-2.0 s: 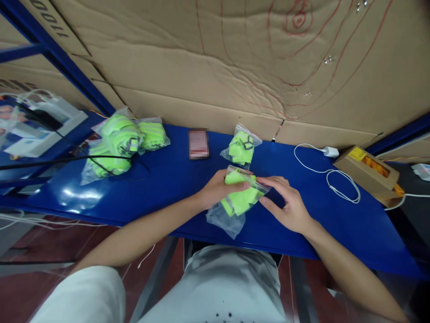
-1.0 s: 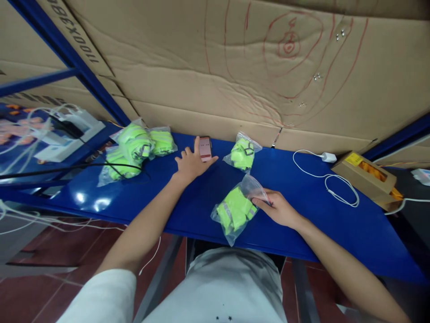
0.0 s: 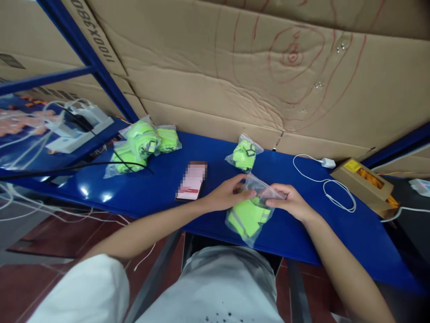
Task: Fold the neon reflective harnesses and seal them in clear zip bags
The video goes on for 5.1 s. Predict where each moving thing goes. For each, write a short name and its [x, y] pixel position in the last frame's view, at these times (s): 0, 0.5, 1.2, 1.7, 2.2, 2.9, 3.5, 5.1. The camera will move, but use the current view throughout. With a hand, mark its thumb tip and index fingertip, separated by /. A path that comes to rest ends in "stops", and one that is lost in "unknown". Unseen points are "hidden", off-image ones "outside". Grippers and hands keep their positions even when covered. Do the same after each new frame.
neon reflective harness: [249, 216] [245, 207] [241, 209] [243, 209] [243, 213] [245, 217] [245, 220] hidden
clear zip bag: [252, 210] [245, 199] [243, 201] [246, 201] [245, 205] [247, 210] [247, 214] hidden
left hand: [254, 194]/[254, 179] [241, 170]/[252, 184] [240, 170]/[252, 179] [243, 170]/[254, 176] [250, 185]/[256, 183] [253, 191]/[260, 191] [252, 189]/[251, 190] [248, 147]/[251, 143]
right hand: [264, 203]/[260, 195] [266, 184]/[265, 182] [268, 182]/[267, 188] [269, 186]/[272, 191] [265, 189]/[267, 192] [263, 193]/[265, 195] [261, 195]/[260, 195] unknown

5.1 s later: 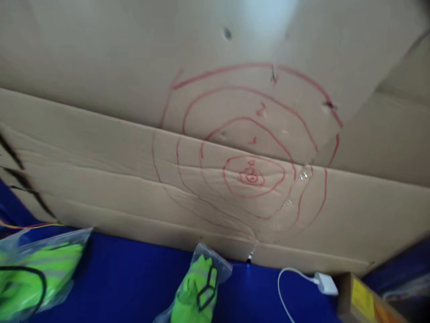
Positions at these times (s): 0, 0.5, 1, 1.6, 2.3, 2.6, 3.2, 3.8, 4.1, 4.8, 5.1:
neon reflective harness: [196, 292] [196, 292] [196, 292] [206, 301] outside outside outside outside outside outside outside
clear zip bag: [198, 285] [198, 285] [198, 285] [208, 296] outside outside outside outside outside outside outside
left hand: [207, 281]/[216, 260] [245, 306]/[250, 294] unknown

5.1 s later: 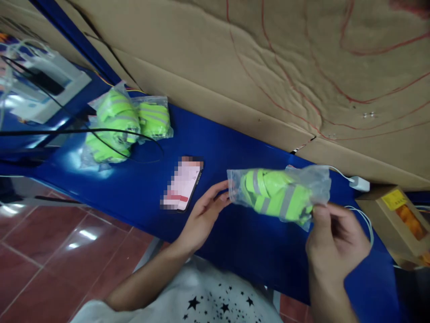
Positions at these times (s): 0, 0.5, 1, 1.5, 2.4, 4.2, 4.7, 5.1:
neon reflective harness: [297, 200] [297, 200] [299, 202] [281, 217] [266, 211] [278, 148] stops
clear zip bag: [297, 193] [297, 193] [301, 197] [290, 212] [277, 232] [374, 182] [354, 195] [354, 195]
neon reflective harness: [277, 196] [265, 168] stops
clear zip bag: [277, 194] [329, 200] [371, 205] [367, 228] stops
neon reflective harness: [118, 114] [118, 114] [118, 114] [118, 114] [118, 114] [118, 114] [180, 107] [254, 200]
clear zip bag: [116, 110] [116, 110] [116, 110] [116, 110] [116, 110] [116, 110] [183, 105] [257, 201]
left hand: [226, 196]/[231, 183] [224, 208]/[229, 209] [292, 223]/[301, 201] [269, 214]/[293, 202] [282, 239]/[278, 248] [179, 137]/[165, 111] [168, 117]/[168, 101] [230, 188]/[235, 175]

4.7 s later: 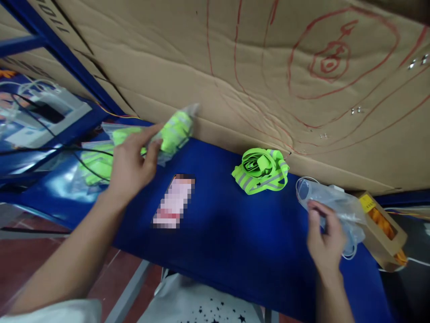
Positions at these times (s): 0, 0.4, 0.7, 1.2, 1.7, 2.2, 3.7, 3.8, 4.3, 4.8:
neon reflective harness: [173, 133] [242, 213] [242, 207] [239, 209] [237, 209] [263, 181] [222, 139] [209, 159] stops
clear zip bag: [176, 131] [244, 212] [248, 208] [245, 211] [248, 213] [242, 185] [266, 74] [267, 95] [303, 149] [335, 197]
neon reflective harness: [126, 136] [126, 136] [126, 136] [126, 136] [126, 136] [126, 136] [134, 141] [135, 142] [131, 133] [216, 222]
clear zip bag: [124, 134] [124, 134] [124, 134] [124, 134] [124, 134] [124, 134] [130, 138] [131, 139] [129, 130] [220, 221]
left hand: [163, 143]/[163, 129] [218, 201]/[223, 190] [265, 240]/[254, 231] [257, 236]/[255, 240] [242, 224]/[245, 226] [191, 198]/[197, 188] [153, 157]/[132, 140] [153, 157]/[131, 141] [138, 149]/[117, 135] unknown
right hand: [309, 213]/[309, 202] [270, 209]/[266, 214] [263, 225]/[266, 228] [257, 230]/[259, 225] [267, 226]/[267, 230] [277, 174]/[282, 162] [278, 10]/[271, 18] [294, 0]/[283, 8] unknown

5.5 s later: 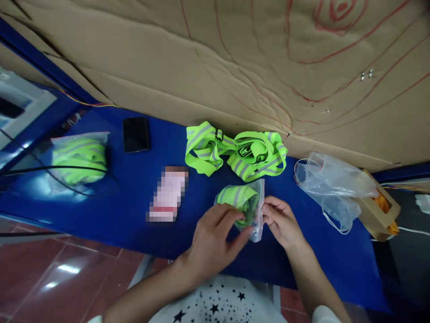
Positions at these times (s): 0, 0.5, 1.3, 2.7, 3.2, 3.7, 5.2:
neon reflective harness: [236, 201] [235, 203] [251, 169] [242, 124] [238, 133] [230, 142] [230, 142]
clear zip bag: [242, 206] [240, 206] [244, 170] [261, 82] [308, 149] [326, 176] [318, 180]
neon reflective harness: [79, 161] [79, 161] [79, 161] [79, 161] [79, 161] [78, 162] [248, 211]
clear zip bag: [79, 161] [79, 161] [79, 161] [79, 161] [79, 161] [77, 159] [255, 218]
left hand: [245, 224]/[241, 218] [253, 227]/[248, 230] [181, 185]/[195, 178] [240, 166]/[235, 139] [241, 155]/[242, 128] [139, 154]/[108, 134] [237, 244]/[247, 232]
right hand: [262, 205]/[260, 206] [252, 217]/[252, 221] [297, 167]/[299, 167] [266, 23]/[272, 30] unknown

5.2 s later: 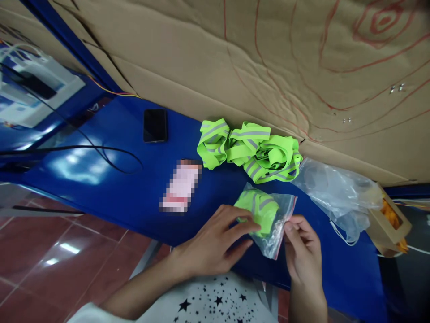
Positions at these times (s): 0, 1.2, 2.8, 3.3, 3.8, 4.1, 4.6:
neon reflective harness: [257, 211] [246, 210] [270, 188] [268, 160] [236, 175] [239, 176] [243, 183]
clear zip bag: [265, 218] [247, 219] [260, 189] [325, 130] [338, 174] [341, 184] [346, 192]
left hand: [248, 240]/[260, 230] [256, 257]/[251, 247] [212, 194]/[213, 188] [230, 212]/[229, 199] [232, 213]/[234, 194] [236, 204]/[233, 182] [230, 211]/[238, 186]
right hand: [284, 224]/[283, 224] [252, 242]/[252, 241] [282, 196]/[292, 183] [307, 128]/[312, 127] unknown

